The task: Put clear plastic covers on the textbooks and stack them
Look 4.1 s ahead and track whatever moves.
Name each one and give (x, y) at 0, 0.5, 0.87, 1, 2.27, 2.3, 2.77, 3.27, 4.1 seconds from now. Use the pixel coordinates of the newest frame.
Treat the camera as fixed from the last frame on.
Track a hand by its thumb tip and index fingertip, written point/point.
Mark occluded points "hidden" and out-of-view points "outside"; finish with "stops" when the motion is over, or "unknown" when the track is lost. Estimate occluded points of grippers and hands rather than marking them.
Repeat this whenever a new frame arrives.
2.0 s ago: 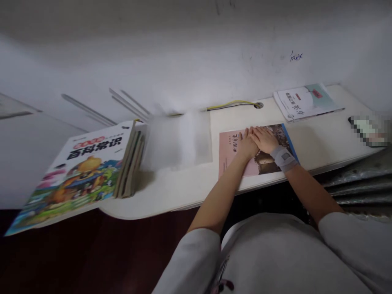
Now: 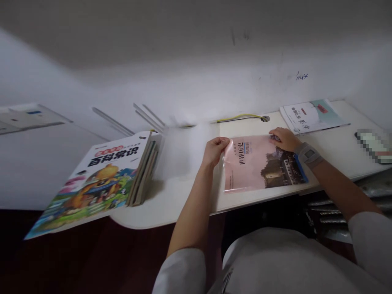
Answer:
pink history textbook: (262, 162) (263, 161) (263, 161) (264, 161) (264, 166) (264, 166) (267, 171) (265, 170) (289, 129)
left hand: (230, 141)/(229, 142) (227, 139)/(226, 142) (228, 140)/(226, 143) (228, 141)/(227, 144) (242, 145)/(242, 145) (242, 145)/(242, 145) (243, 139)/(240, 137) unknown
right hand: (271, 140)/(269, 134) (284, 126)/(283, 122) (288, 125)/(287, 126) (287, 130)/(288, 132) (284, 139)/(285, 141) (284, 139)/(285, 141) (285, 141)/(285, 142) (285, 141)/(285, 143) (329, 134)/(327, 130)

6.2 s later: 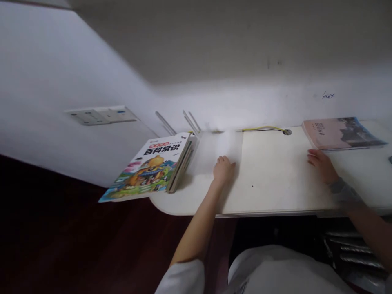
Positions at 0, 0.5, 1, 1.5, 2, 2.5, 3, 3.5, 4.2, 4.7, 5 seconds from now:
clear plastic book cover: (217, 154) (218, 155) (228, 143) (241, 143) (266, 173) (262, 175) stops
white cartoon encyclopedia book: (150, 166) (150, 166) (150, 166) (150, 166) (150, 166) (150, 166) (139, 158) (122, 146) (236, 175) (243, 173) (242, 173)
left hand: (233, 163)/(228, 159) (227, 162)/(229, 164) (241, 167)/(243, 164) (216, 188)/(220, 186) (202, 189)/(216, 186) (208, 191)/(208, 185) unknown
right hand: (309, 155)/(307, 152) (268, 184)/(261, 177) (276, 175)/(279, 158) (269, 188)/(270, 170) (303, 196)/(293, 191) (291, 208)/(289, 192) (293, 204)/(290, 192) (291, 203)/(288, 191) (290, 202)/(288, 191) (278, 204)/(276, 191) (263, 210)/(262, 199)

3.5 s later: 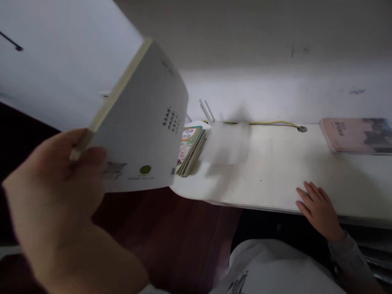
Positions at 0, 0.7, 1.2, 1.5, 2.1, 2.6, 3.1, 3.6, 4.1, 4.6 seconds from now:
white cartoon encyclopedia book: (144, 127) (246, 167) (251, 166) (250, 166) (247, 167) (259, 165) (269, 166) (272, 164) (250, 170) (257, 165)
left hand: (106, 150)/(95, 133) (224, 177)/(222, 170) (226, 186)/(224, 180) (229, 195)/(224, 184) (244, 187)/(226, 171) (294, 194)/(303, 189) (300, 193)/(307, 187) (285, 200)/(288, 180) (265, 198)/(266, 182) unknown
right hand: (299, 202)/(297, 190) (298, 201)/(297, 190) (285, 202)/(284, 188) (270, 205)/(269, 194) (282, 202)/(275, 196) (310, 191)/(318, 180) (319, 187)/(318, 180) (295, 185)/(292, 191) (267, 188)/(268, 189) (289, 184)/(292, 192)

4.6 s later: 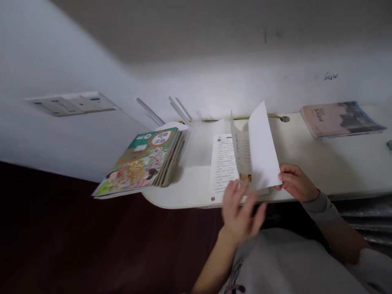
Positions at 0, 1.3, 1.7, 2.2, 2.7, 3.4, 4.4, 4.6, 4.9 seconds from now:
clear plastic book cover: (285, 155) (285, 155) (285, 155) (285, 155) (314, 151) (305, 160) (312, 152) (315, 152) (314, 155)
white cartoon encyclopedia book: (242, 162) (256, 165) (259, 166) (258, 166) (259, 167) (262, 170) stops
right hand: (277, 176)/(282, 183) (312, 173)/(309, 165) (314, 175)/(311, 168) (309, 177)/(310, 169) (306, 173)/(308, 161) (299, 142)/(293, 137) (311, 164)/(308, 150) (305, 170)/(302, 160) (301, 172)/(297, 166)

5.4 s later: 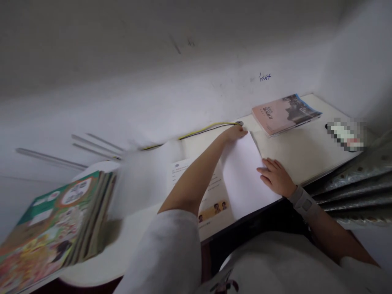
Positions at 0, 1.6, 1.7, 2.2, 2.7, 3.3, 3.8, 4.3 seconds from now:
clear plastic book cover: (257, 159) (256, 164) (256, 165) (254, 171) (255, 173) (254, 171) (253, 171) (248, 178)
white cartoon encyclopedia book: (225, 178) (224, 184) (224, 185) (222, 189) (223, 191) (226, 189) stops
right hand: (262, 176)/(257, 170) (262, 178)/(258, 168) (260, 182)/(258, 172) (264, 183)/(263, 171) (271, 178)/(271, 163) (269, 178)/(269, 163) (269, 177)/(270, 162) (252, 189)/(248, 176)

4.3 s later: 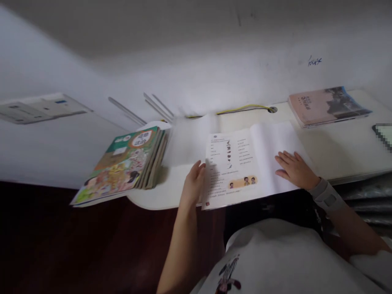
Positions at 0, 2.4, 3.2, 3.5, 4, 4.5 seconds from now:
white cartoon encyclopedia book: (255, 163) (252, 164) (247, 162) (245, 162) (250, 164) (252, 164)
right hand: (277, 170)/(274, 158) (269, 176)/(271, 155) (271, 182)/(274, 164) (269, 195)/(277, 172) (271, 191)/(276, 171) (269, 148)/(270, 139)

